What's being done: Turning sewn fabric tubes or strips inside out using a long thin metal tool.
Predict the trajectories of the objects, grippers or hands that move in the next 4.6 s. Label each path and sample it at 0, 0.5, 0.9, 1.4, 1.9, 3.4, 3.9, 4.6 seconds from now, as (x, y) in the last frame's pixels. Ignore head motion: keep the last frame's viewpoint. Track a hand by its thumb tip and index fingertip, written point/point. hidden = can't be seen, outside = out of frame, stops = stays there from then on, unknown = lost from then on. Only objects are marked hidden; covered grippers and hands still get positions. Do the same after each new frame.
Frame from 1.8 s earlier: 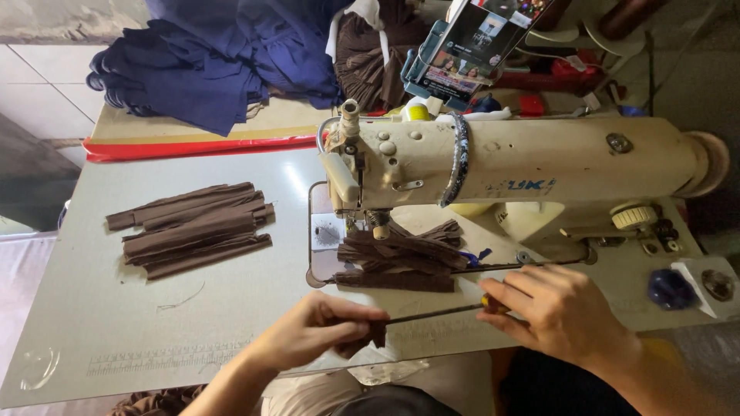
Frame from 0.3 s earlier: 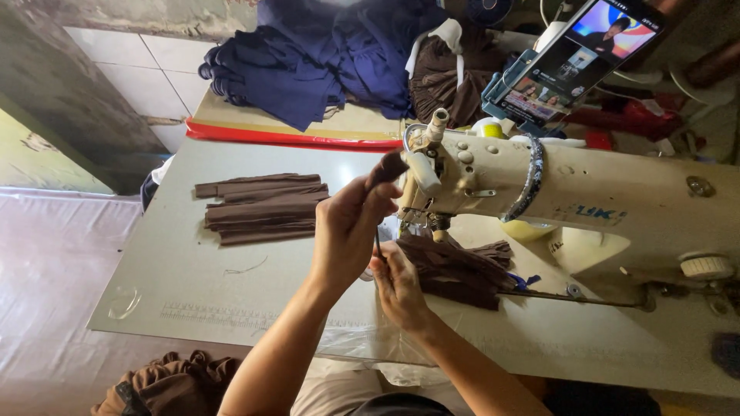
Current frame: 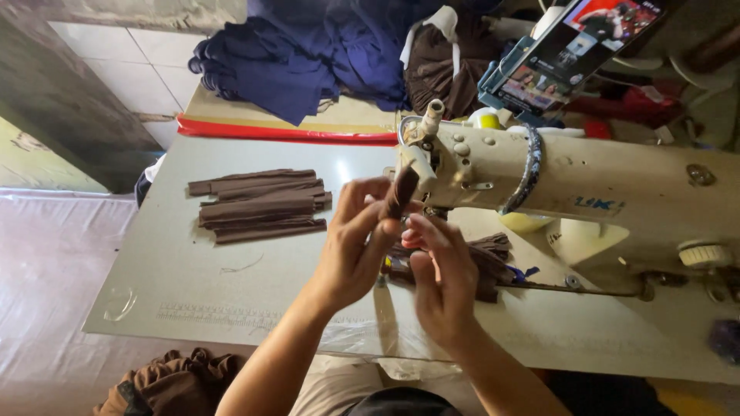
yellow-and-black handled screwdriver: (386, 257) (399, 255) (407, 258) hidden hidden (366, 263) (376, 304) (414, 316)
brown fabric tube: (400, 193) (410, 202) (417, 229) (415, 251) (405, 259) (360, 257) (189, 205) hidden
left hand: (391, 219)/(416, 210) (418, 238)/(411, 229) (399, 233)/(393, 234) (412, 253)/(410, 248) (391, 275)/(378, 274) (369, 263)/(405, 274) (254, 215)/(277, 213) (418, 359)/(419, 377)
right hand: (412, 258)/(410, 215) (414, 238)/(416, 235) (414, 252)/(415, 252) (402, 273)/(398, 258) (396, 274)/(406, 267) (409, 317)/(398, 319) (416, 336)/(412, 344) (432, 373)/(434, 350)

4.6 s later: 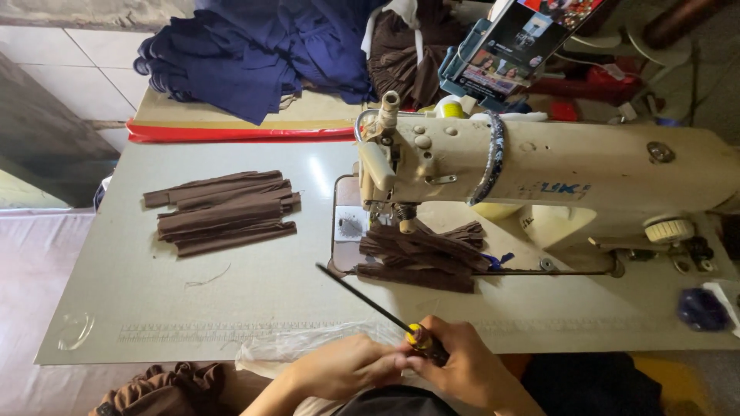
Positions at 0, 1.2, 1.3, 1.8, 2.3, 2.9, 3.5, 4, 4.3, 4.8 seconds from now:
yellow-and-black handled screwdriver: (387, 314) (445, 253) (418, 262) (362, 250) (370, 254) (352, 250) (377, 254) (435, 279) (441, 280) (457, 286)
brown fabric tube: (237, 240) (237, 240) (237, 240) (237, 240) (236, 233) (328, 294) (321, 304) (323, 291) (336, 289) (349, 289)
left hand: (393, 358)/(396, 376) (328, 246)/(327, 231) (314, 245)/(314, 229) (283, 224)/(287, 211) (296, 222)/(293, 219) (355, 291)/(363, 283) (340, 287)/(348, 276) (324, 262)/(329, 269) (337, 264)/(341, 269) (349, 267)/(350, 279)
right hand: (409, 371)/(410, 347) (457, 282)/(475, 268) (427, 290)/(448, 269) (389, 273)/(401, 258) (399, 283)/(409, 258) (371, 286)/(366, 288) (420, 287)/(415, 261) (475, 298)/(482, 272) (482, 298)/(488, 272) (498, 298)/(502, 271)

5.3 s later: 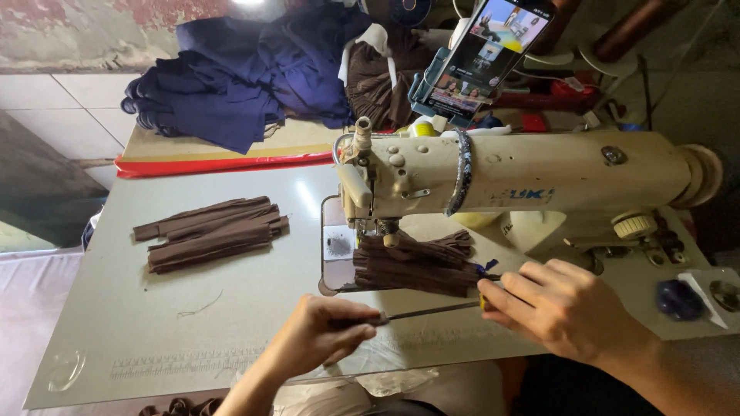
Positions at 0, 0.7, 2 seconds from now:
yellow-and-black handled screwdriver: (457, 307) (462, 312) (453, 331)
brown fabric tube: (353, 322) (372, 334) (378, 348)
left hand: (369, 328)/(378, 318) (378, 336)/(385, 332) (396, 351)/(401, 347)
right hand: (488, 312)/(487, 286) (493, 316)/(491, 296) (481, 340)/(479, 317)

